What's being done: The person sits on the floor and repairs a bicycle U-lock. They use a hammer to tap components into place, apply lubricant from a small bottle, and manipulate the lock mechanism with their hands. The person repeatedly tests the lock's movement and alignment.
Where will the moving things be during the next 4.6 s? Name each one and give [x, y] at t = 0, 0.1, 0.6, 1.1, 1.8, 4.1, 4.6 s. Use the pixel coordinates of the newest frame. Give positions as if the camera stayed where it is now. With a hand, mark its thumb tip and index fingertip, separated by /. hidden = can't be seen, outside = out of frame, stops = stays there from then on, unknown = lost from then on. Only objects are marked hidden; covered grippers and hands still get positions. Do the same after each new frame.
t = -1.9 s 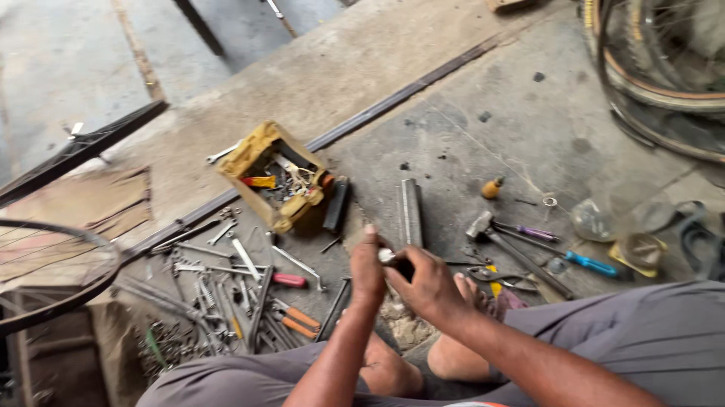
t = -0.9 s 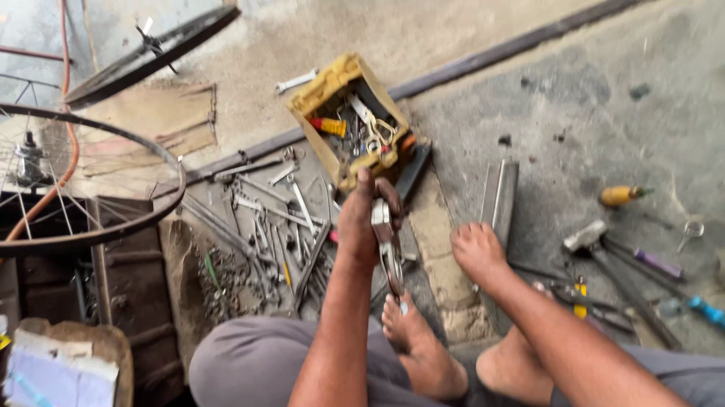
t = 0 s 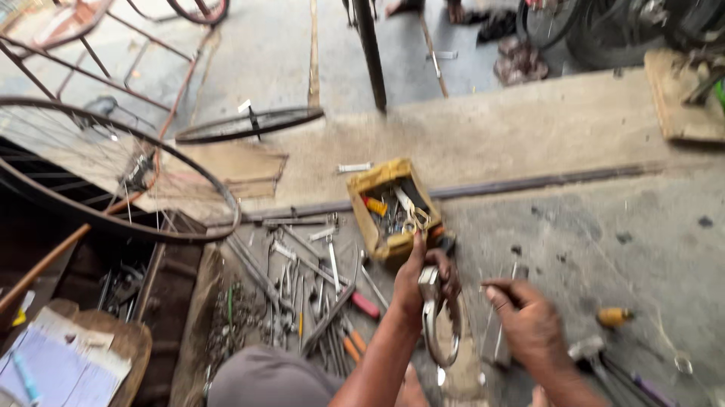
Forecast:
silver ring-shaped bicycle lock: [436, 311] [447, 323] [467, 354] [467, 347] [477, 349] hidden [481, 367]
small thin metal pin: [484, 286] [480, 302] [475, 326] [477, 323] [493, 331] hidden [492, 343]
left hand: [414, 237]/[441, 276] [423, 243]/[452, 285] [445, 262]/[480, 310] [448, 264]/[483, 302] [468, 277]/[494, 312] unknown
right hand: [491, 293]/[489, 289] [490, 310]/[488, 303] [478, 333]/[482, 320] [481, 334]/[486, 323] [502, 335]/[499, 328] [446, 283]/[445, 285] [506, 351]/[505, 342]

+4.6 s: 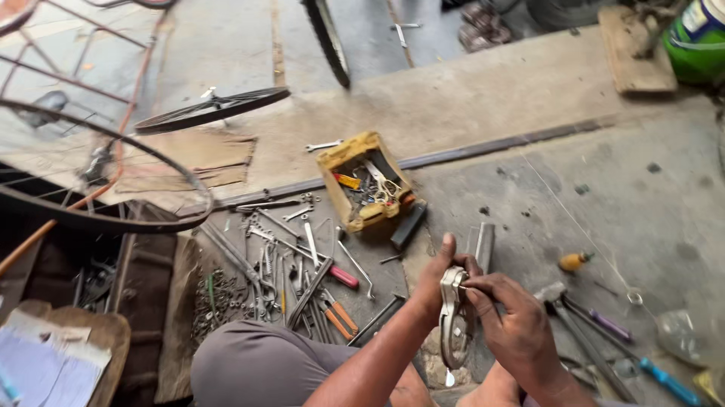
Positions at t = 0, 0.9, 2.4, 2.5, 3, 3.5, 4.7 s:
silver ring-shaped bicycle lock: [453, 311] [453, 295] [446, 286] [443, 284] [466, 291] [483, 297] [490, 289]
left hand: [444, 239]/[469, 281] [450, 237]/[468, 268] [449, 244]/[466, 269] [443, 244]/[464, 264] [467, 261]/[478, 276] [483, 292]/[486, 276] [494, 290]/[483, 278]
right hand: [474, 292]/[473, 285] [471, 282]/[470, 291] [450, 285]/[449, 268] [451, 286]/[444, 268] [479, 284]/[487, 258] [494, 287]/[508, 260] [497, 284]/[497, 263]

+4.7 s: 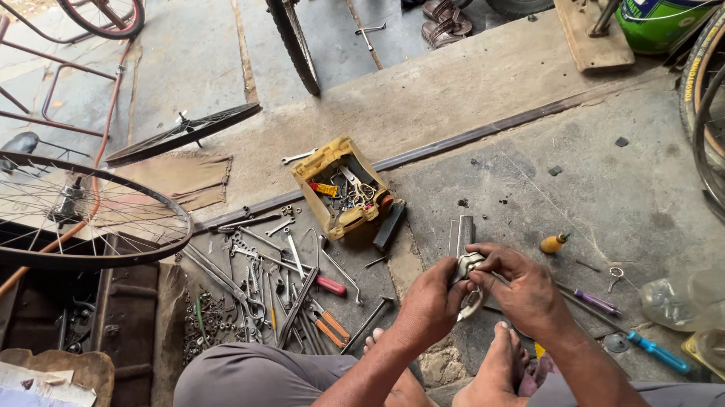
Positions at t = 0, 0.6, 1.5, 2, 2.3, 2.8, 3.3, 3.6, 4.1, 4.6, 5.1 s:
silver ring-shaped bicycle lock: [469, 283] [437, 260] [464, 315] [465, 318] stops
left hand: [471, 283]/[460, 272] [456, 284]/[455, 251] [464, 293]/[461, 281] [464, 290]/[472, 275] [465, 292]/[474, 275] [466, 293]/[473, 273] [464, 293]/[472, 271] [466, 291]/[470, 267] [461, 286]/[469, 277] stops
right hand: [476, 276]/[475, 255] [480, 271]/[472, 271] [481, 276]/[472, 269] [483, 282]/[471, 278] [483, 283]/[472, 280] [483, 281]/[468, 284] [481, 282]/[465, 282] [484, 281]/[473, 282] [478, 285]/[466, 284] stops

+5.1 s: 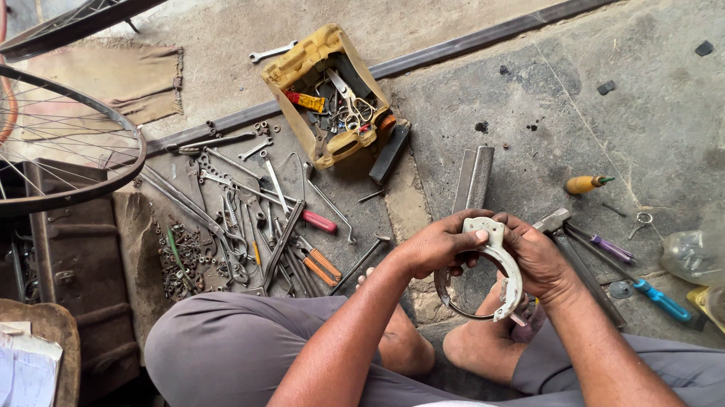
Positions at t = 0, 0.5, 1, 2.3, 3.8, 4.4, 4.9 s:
silver ring-shaped bicycle lock: [480, 267] [478, 267] [465, 259] [463, 251] [463, 250] [461, 252] [482, 256]
steel-headed hammer: [580, 266] [580, 266] [580, 266] [569, 269] [529, 255] [574, 267] [574, 267]
left hand: [487, 233]/[494, 218] [485, 232]/[493, 214] [464, 228]/[465, 223] [460, 222]/[448, 214] [460, 222]/[450, 213] [460, 224]/[456, 217] [487, 223]/[491, 219]
right hand: [505, 225]/[492, 224] [506, 226]/[495, 228] [480, 227]/[472, 228] [549, 258]/[567, 250] [508, 243]/[514, 245] [484, 221]/[477, 221] [513, 223]/[504, 219]

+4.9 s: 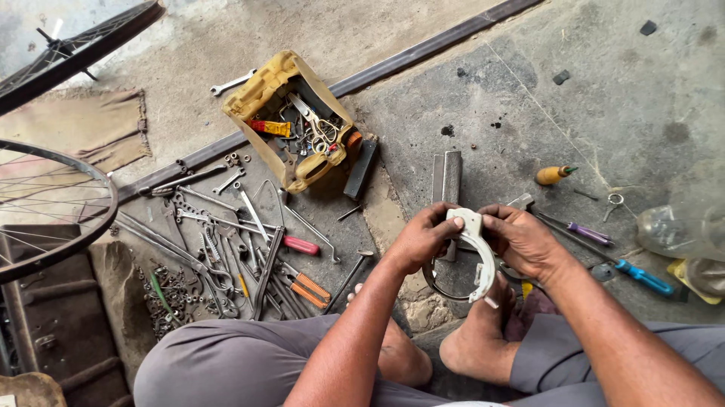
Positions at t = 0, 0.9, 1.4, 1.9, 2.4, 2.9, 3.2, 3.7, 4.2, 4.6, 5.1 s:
silver ring-shaped bicycle lock: [462, 254] [488, 280] [486, 284] [501, 288] [500, 290] [492, 281] [492, 282] [474, 268] [454, 254] [452, 256] [450, 259]
left hand: [462, 222]/[466, 217] [496, 231]/[501, 225] [488, 221]/[499, 235] [508, 245]/[504, 242] [511, 250]/[503, 242] [500, 239]/[493, 233] [500, 242]/[491, 236] [475, 229]/[463, 227] [449, 221]/[438, 220] [445, 223]/[433, 223] [443, 225]/[430, 225]
right hand: [487, 218]/[478, 214] [526, 239]/[520, 231] [520, 245]/[513, 240] [535, 249]/[525, 240] [539, 251]/[531, 241] [526, 244]/[518, 236] [526, 246]/[517, 237] [501, 234]/[493, 228] [469, 221]/[464, 220] [462, 222]/[459, 221] [457, 225]/[454, 225]

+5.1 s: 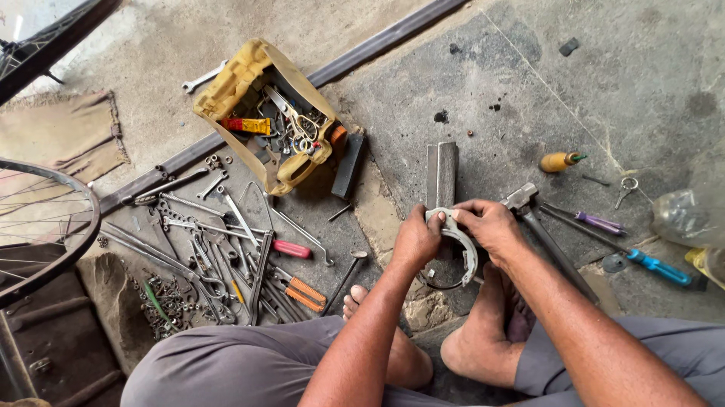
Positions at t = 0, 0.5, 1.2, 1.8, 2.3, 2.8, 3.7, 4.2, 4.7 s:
silver ring-shaped bicycle lock: [449, 248] [445, 243] [442, 253] [438, 257] [440, 259] [441, 260] [436, 271] [439, 278] [443, 277]
left hand: [440, 213]/[427, 212] [439, 218]/[424, 208] [429, 227]/[430, 218] [430, 231]/[433, 214] [428, 231]/[431, 219] [429, 231]/[430, 222] [432, 240]/[432, 237] [435, 250]/[433, 243] [434, 249]/[434, 245]
right hand: [454, 212]/[452, 211] [453, 212]/[451, 209] [447, 227]/[441, 212] [442, 233]/[437, 218] [441, 233]/[437, 221] [442, 233]/[438, 222] [442, 236]/[438, 234] [451, 227]/[456, 219] [443, 240]/[449, 236]

